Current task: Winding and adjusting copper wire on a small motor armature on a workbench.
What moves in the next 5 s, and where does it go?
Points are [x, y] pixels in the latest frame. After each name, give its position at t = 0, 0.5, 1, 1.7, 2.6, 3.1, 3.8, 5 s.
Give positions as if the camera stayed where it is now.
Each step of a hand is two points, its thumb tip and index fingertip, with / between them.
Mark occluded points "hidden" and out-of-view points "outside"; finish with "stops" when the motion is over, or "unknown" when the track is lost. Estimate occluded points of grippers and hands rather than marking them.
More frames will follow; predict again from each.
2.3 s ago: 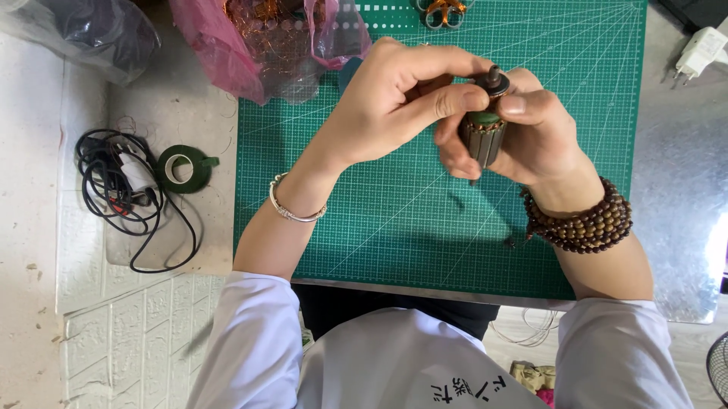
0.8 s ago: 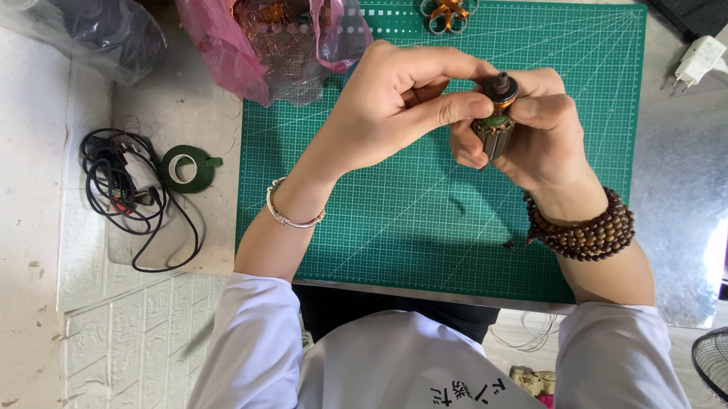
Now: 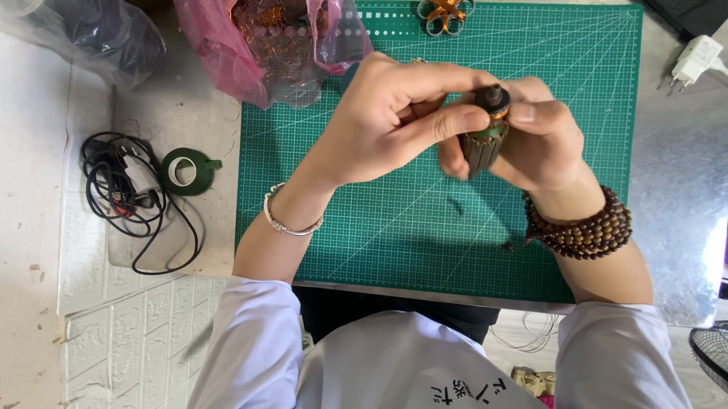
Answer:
small motor armature: [486, 130] [484, 107] [495, 107] [492, 85] [492, 101] [499, 103] [496, 108] [494, 115]
left hand: [480, 120]/[504, 92] [480, 106]/[496, 72] [476, 102]/[500, 66] [488, 128]/[482, 137] [460, 90]/[453, 109] [468, 100]/[465, 122] [464, 97]/[453, 110] [469, 97]/[465, 106]
right hand: [512, 112]/[471, 139] [497, 101]/[464, 100] [506, 92]/[478, 110] [502, 81]/[474, 92] [514, 83]/[469, 80] [522, 91]/[479, 97] [504, 92]/[481, 80] [498, 114]/[499, 90]

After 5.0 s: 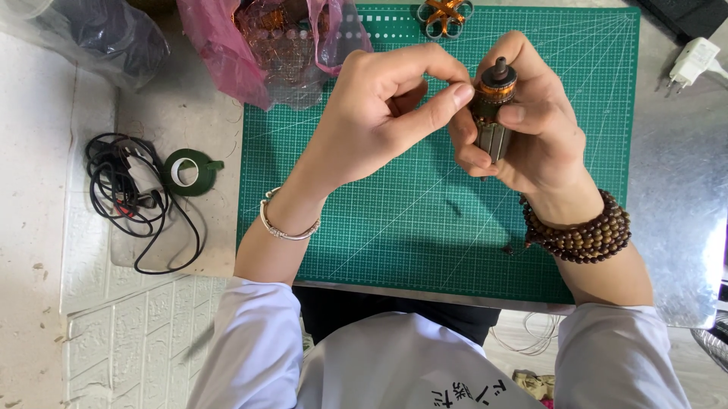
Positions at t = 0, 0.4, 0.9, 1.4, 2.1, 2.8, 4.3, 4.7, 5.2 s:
small motor armature: [493, 114] [488, 118] [481, 114] [489, 126] [478, 148] [454, 108] [473, 130] [449, 92] [454, 106]
left hand: [467, 96]/[464, 105] [469, 94]/[482, 69] [471, 99]/[495, 73] [478, 114]/[494, 86] [476, 136]/[494, 109] [459, 93]/[463, 60] [468, 117]/[490, 96] [453, 77]/[462, 55] [447, 79]/[457, 62]
right hand: [496, 113]/[497, 90] [502, 112]/[484, 93] [502, 99]/[462, 113] [497, 122]/[473, 131] [487, 140]/[455, 159] [468, 114]/[453, 82] [492, 104]/[456, 127] [439, 107]/[442, 86] [452, 120]/[433, 97]

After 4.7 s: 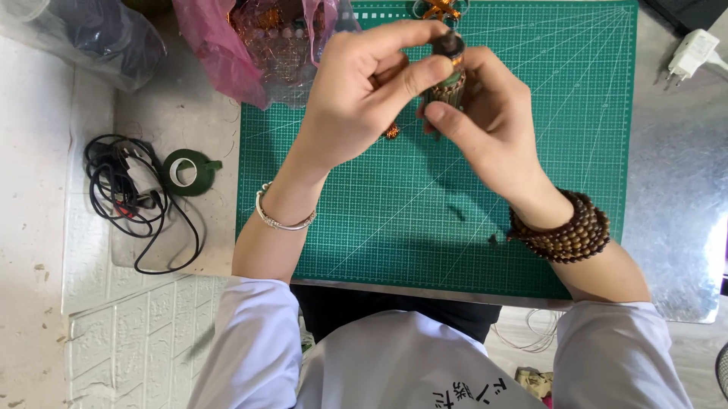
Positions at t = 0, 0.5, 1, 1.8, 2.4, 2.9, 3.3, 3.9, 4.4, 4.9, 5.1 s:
small motor armature: [445, 84] [450, 98] [466, 112] [473, 121] [462, 101] [477, 112] [482, 115] [480, 121] [474, 102] [471, 124] [464, 112]
left hand: [448, 68]/[457, 47] [441, 71]/[452, 54] [447, 77]/[454, 70] [458, 96]/[466, 106] [466, 87]/[481, 66] [467, 96]/[489, 75] [467, 100]/[486, 74] [470, 101]/[491, 77] [470, 93]/[476, 56] [463, 107]/[491, 76] [464, 96]/[483, 70]
right hand: [435, 100]/[438, 79] [447, 112]/[428, 90] [477, 120]/[436, 107] [500, 121]/[430, 145] [480, 90]/[443, 91] [492, 86]/[460, 106] [496, 88]/[466, 116] [498, 107]/[460, 117] [490, 84]/[461, 94] [495, 100]/[450, 124] [483, 99]/[443, 96]

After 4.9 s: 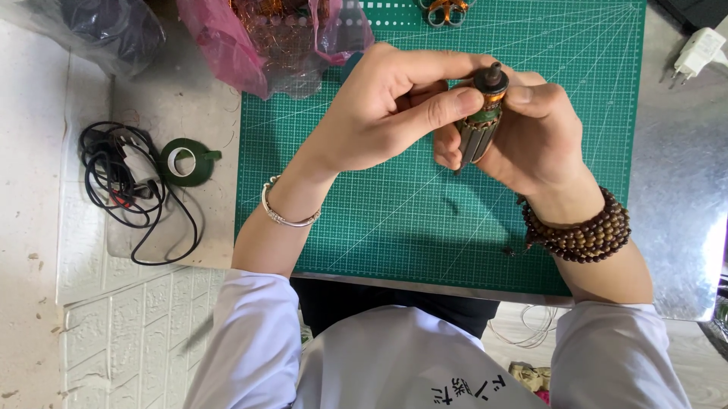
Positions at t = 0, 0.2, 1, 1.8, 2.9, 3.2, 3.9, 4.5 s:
small motor armature: [481, 118] [475, 105] [493, 111] [493, 107] [516, 101] [505, 109] [496, 109] [487, 111]
left hand: [475, 101]/[504, 70] [477, 88]/[496, 62] [478, 91]/[496, 62] [490, 98]/[498, 54] [468, 87]/[468, 78] [484, 100]/[474, 94] [467, 107]/[450, 103] [448, 102]/[433, 101]
right hand: [506, 94]/[459, 118] [494, 92]/[452, 89] [513, 84]/[475, 114] [504, 90]/[473, 111] [537, 73]/[489, 104] [512, 83]/[499, 117] [501, 94]/[486, 115] [487, 93]/[477, 117]

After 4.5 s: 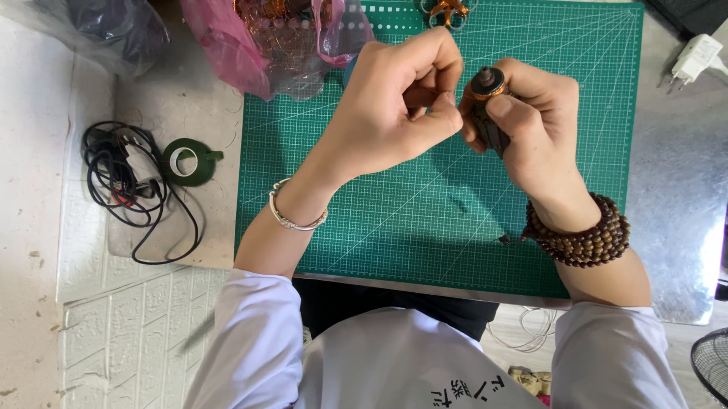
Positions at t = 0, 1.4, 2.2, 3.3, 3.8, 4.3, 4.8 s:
small motor armature: [490, 112] [594, 116] [692, 170] outside outside [670, 103] [520, 119]
small copper wire coil: hidden [388, 130] [388, 130] hidden hidden [437, 170] [436, 169]
left hand: [452, 103]/[438, 102] [437, 68]/[431, 71] [433, 70]/[423, 73] [439, 85]/[435, 82] [417, 124]/[411, 144] [445, 164]/[455, 100] [504, 110]/[510, 71]
right hand: [490, 95]/[481, 119] [617, 113]/[562, 111] outside/[659, 154] outside/[696, 109] outside/[696, 99] [692, 84]/[626, 107] [524, 84]/[500, 133]

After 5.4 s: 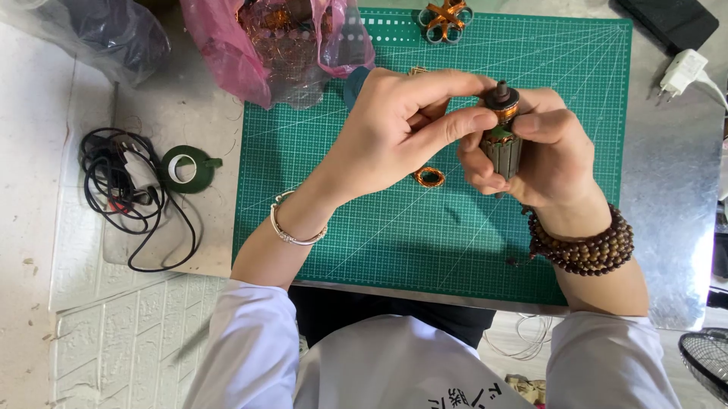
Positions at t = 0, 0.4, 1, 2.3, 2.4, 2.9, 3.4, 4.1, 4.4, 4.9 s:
small motor armature: [502, 136] [499, 148] [486, 111] [494, 147] [481, 126] [475, 171] [467, 166] [474, 160] stops
left hand: [487, 123]/[495, 94] [488, 135]/[509, 106] [484, 106]/[486, 72] [488, 136]/[504, 107] [486, 126]/[496, 91] [478, 140]/[483, 137] [462, 142]/[462, 144] [471, 131]/[467, 138] [467, 130]/[468, 138] [462, 128]/[465, 138]
right hand: [516, 125]/[479, 141] [513, 135]/[472, 160] [494, 99]/[472, 109] [491, 141]/[470, 154] [485, 121]/[458, 131] [483, 137]/[465, 155] [467, 140]/[452, 157] [478, 130]/[458, 146] stops

